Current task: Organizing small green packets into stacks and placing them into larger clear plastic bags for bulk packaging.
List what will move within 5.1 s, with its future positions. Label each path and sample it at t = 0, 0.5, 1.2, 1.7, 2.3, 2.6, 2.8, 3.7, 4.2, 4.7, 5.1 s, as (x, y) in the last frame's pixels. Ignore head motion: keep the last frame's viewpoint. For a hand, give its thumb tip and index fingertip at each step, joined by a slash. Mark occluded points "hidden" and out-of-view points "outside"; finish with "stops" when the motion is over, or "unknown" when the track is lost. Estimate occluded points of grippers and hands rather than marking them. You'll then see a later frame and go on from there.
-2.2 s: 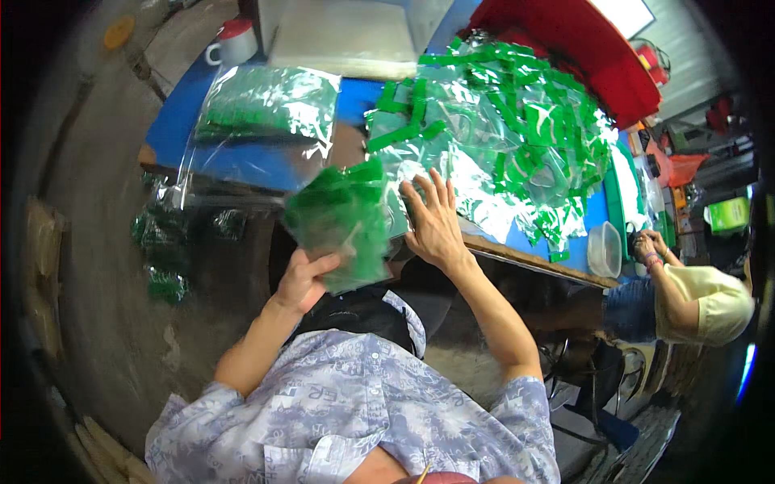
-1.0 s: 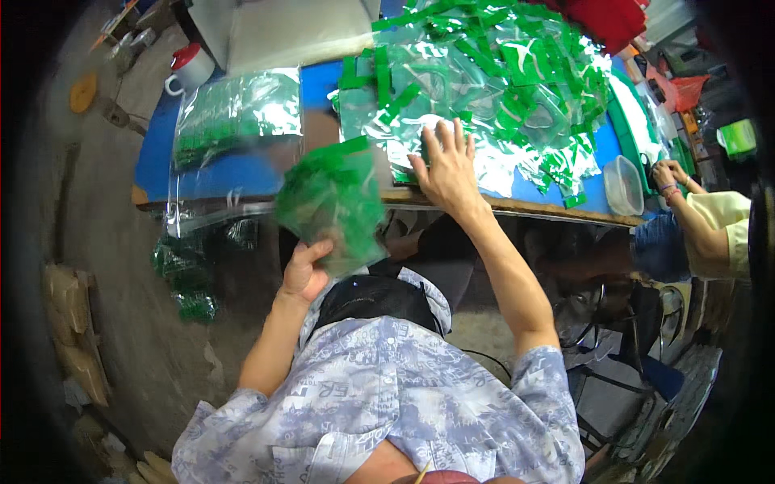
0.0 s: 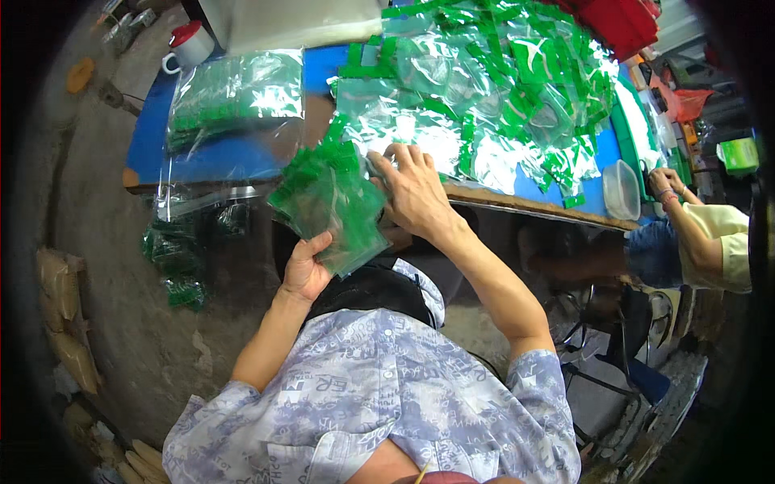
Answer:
stack of small green packets: (331, 206) (333, 203) (304, 211) (325, 210) (332, 229) (286, 210) (298, 208) (331, 206) (336, 200) (305, 194) (310, 195)
small clear packet with green header: hidden hidden (328, 114) (328, 114) (328, 114) (326, 124) (319, 171) hidden hidden hidden hidden
small clear packet with green header: hidden hidden hidden hidden hidden (485, 165) (485, 165) (470, 181) (343, 180) hidden hidden
small clear packet with green header: hidden hidden hidden hidden hidden hidden (351, 96) (351, 96) (351, 96) (285, 184) hidden
left hand: (327, 234)/(336, 211) (328, 229)/(336, 208) (295, 247)/(305, 220) (314, 227)/(328, 204) (313, 254)/(324, 221) (277, 242)/(287, 217) (291, 231)/(304, 212) (314, 231)/(326, 213) (334, 224)/(333, 202) (299, 221)/(317, 202) (302, 219)/(319, 203)
right hand: (383, 184)/(377, 155) (400, 204)/(401, 176) (397, 198)/(393, 171) (383, 209)/(370, 188) (393, 185)/(386, 187) (329, 160)/(327, 137) (352, 186)/(345, 174) (471, 205)/(469, 182) (336, 152)/(311, 173) (370, 196)/(354, 168) (376, 204)/(366, 181)

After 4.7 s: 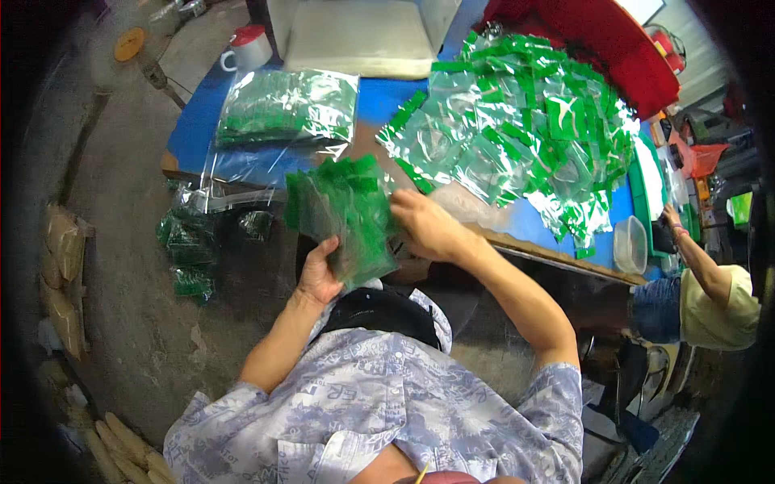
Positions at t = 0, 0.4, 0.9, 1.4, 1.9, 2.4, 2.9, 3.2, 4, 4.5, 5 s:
stack of small green packets: (343, 215) (347, 217) (344, 223) (339, 228) (355, 226) (342, 221) (343, 219) (340, 213) (407, 130) (413, 133) (387, 149)
small clear packet with green header: hidden hidden (425, 140) (425, 140) (400, 150) (419, 123) hidden hidden hidden hidden hidden
left hand: (334, 239)/(351, 224) (337, 238)/(353, 226) (334, 244)/(352, 229) (322, 259)/(345, 240) (348, 247)/(360, 232) (327, 251)/(338, 232) (309, 250)/(331, 238) (299, 242)/(325, 226) (366, 156)/(381, 139) (394, 171)/(389, 137) (383, 183)/(373, 123)
right hand: (403, 227)/(392, 199) (407, 235)/(401, 213) (409, 249)/(398, 215) (408, 232)/(407, 195) (428, 197)/(425, 165) (430, 147)/(429, 134) (449, 189)/(463, 159) (469, 156)/(504, 128) (434, 149)/(466, 115) (416, 186)/(440, 154) (400, 186)/(431, 140)

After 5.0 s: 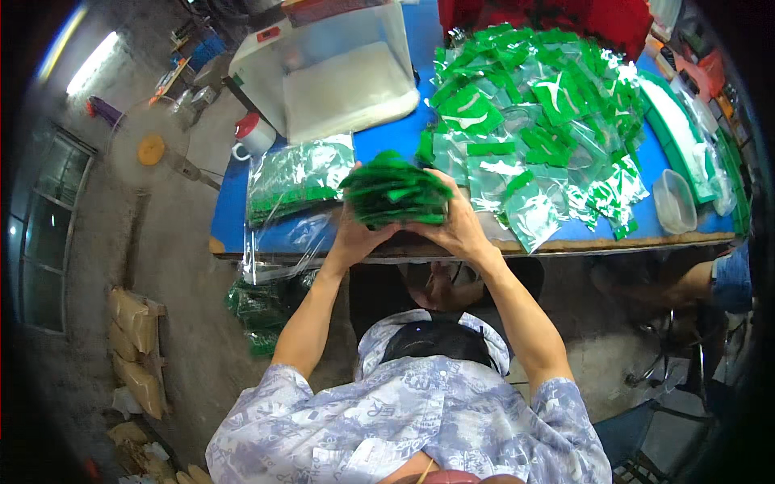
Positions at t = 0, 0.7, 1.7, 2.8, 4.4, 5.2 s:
stack of small green packets: (395, 194) (400, 182) (422, 190) (422, 188) (445, 199) (459, 200)
large clear plastic bag of green packets: (298, 194) (298, 194) (298, 194) (298, 194) (298, 194) (317, 199)
left hand: (402, 225)/(375, 172) (413, 225)/(372, 153) (430, 235)/(394, 169) (417, 231)/(399, 187) (318, 240)/(295, 207) (324, 214)/(321, 197)
right hand: (416, 226)/(433, 171) (408, 222)/(426, 163) (420, 230)/(427, 174) (428, 236)/(434, 187) (412, 238)/(439, 187) (491, 205)/(468, 196)

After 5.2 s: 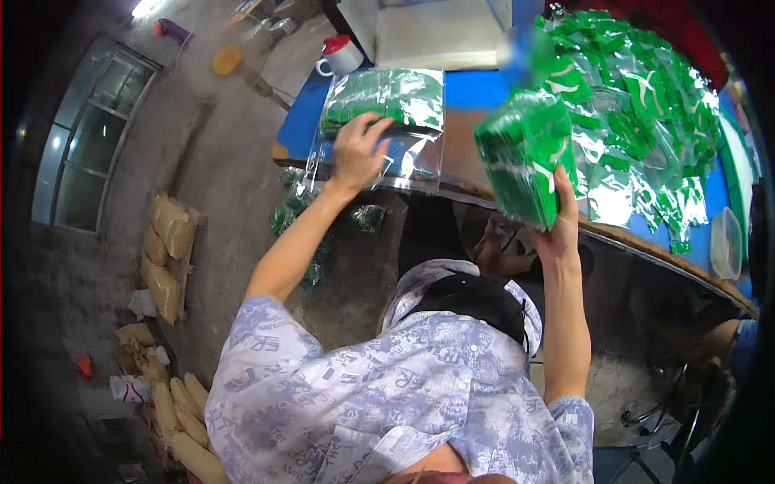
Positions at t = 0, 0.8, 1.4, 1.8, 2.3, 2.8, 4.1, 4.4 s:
stack of small green packets: (527, 157) (482, 206) (501, 164) (443, 142) (435, 103) (464, 105) stops
large clear plastic bag of green packets: (383, 121) (421, 139) (418, 141) (419, 157) (433, 147) (450, 146) stops
left hand: (386, 145)/(386, 127) (461, 125)/(458, 116) (481, 130)/(477, 123) (453, 88)/(438, 74) (393, 92)/(419, 98) (398, 87)/(423, 98) (429, 128)/(431, 100) (434, 129)/(431, 92)
right hand: (558, 170)/(535, 158) (498, 193)/(496, 181) (493, 153)/(492, 146) (457, 117)/(454, 119) (458, 112)/(500, 113) (479, 114)/(512, 117) (476, 123)/(477, 132) (483, 133)/(484, 143)

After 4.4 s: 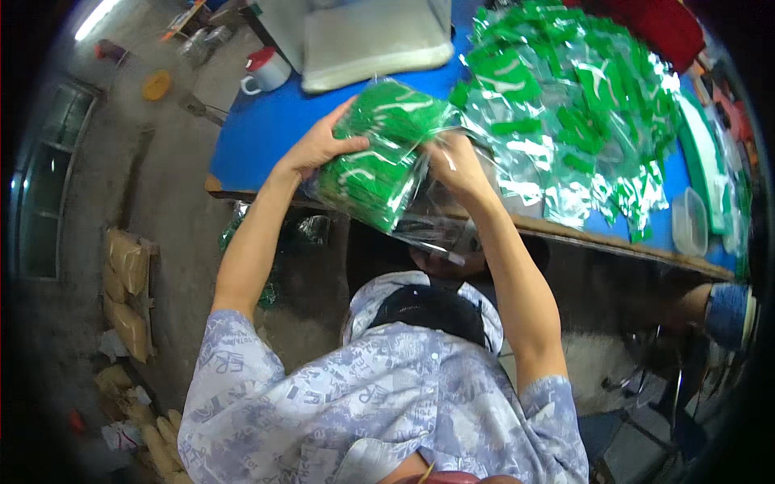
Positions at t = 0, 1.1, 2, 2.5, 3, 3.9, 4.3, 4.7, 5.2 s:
stack of small green packets: (403, 115) (423, 113) (423, 113) (423, 113) hidden hidden hidden hidden hidden
large clear plastic bag of green packets: (390, 163) (396, 146) (385, 145) (398, 150) (397, 150) (393, 147) (387, 157) (382, 165) (394, 167)
left hand: (368, 141)/(362, 98) (374, 100)/(389, 82) (327, 243)/(320, 237) (384, 133)/(370, 102) (424, 150)/(419, 95) (418, 83)/(396, 72) (407, 99)/(384, 102) (394, 97)/(379, 93) (399, 112)/(402, 93)
right hand: (422, 139)/(423, 147) (384, 203)/(379, 190) (348, 244)/(346, 236) (392, 266)/(395, 260) (652, 315)/(640, 321) (426, 172)/(445, 140) (435, 152)/(431, 151) (444, 146)/(435, 148) (465, 132)/(457, 139)

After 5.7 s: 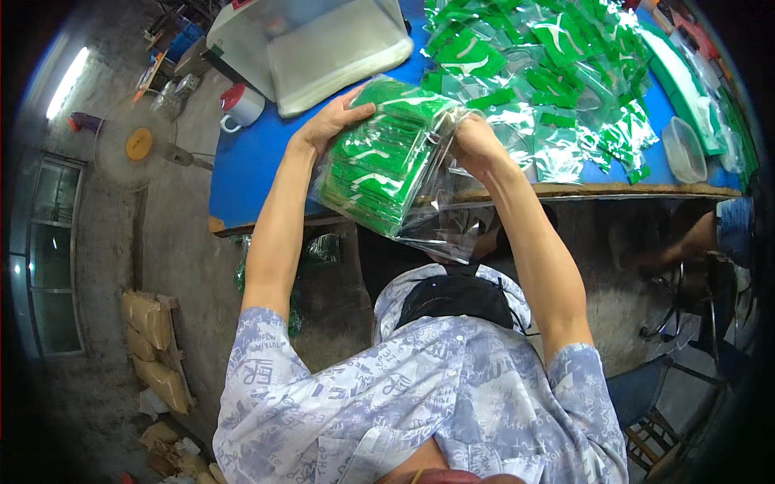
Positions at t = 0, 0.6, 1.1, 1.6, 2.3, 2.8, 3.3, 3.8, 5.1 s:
left hand: (377, 106)/(384, 86) (391, 105)/(388, 88) (396, 109)/(383, 88) (393, 114)/(368, 81) (306, 139)/(268, 114) (348, 255)/(332, 243) (350, 265)/(335, 256) (300, 239)/(298, 230) (344, 235)/(347, 230)
right hand: (437, 115)/(426, 115) (438, 133)/(432, 155) (426, 149)/(428, 164) (433, 148)/(428, 169) (390, 223)/(374, 208) (370, 238)/(354, 223) (375, 268)/(375, 260) (508, 174)/(504, 165) (505, 167)/(495, 159)

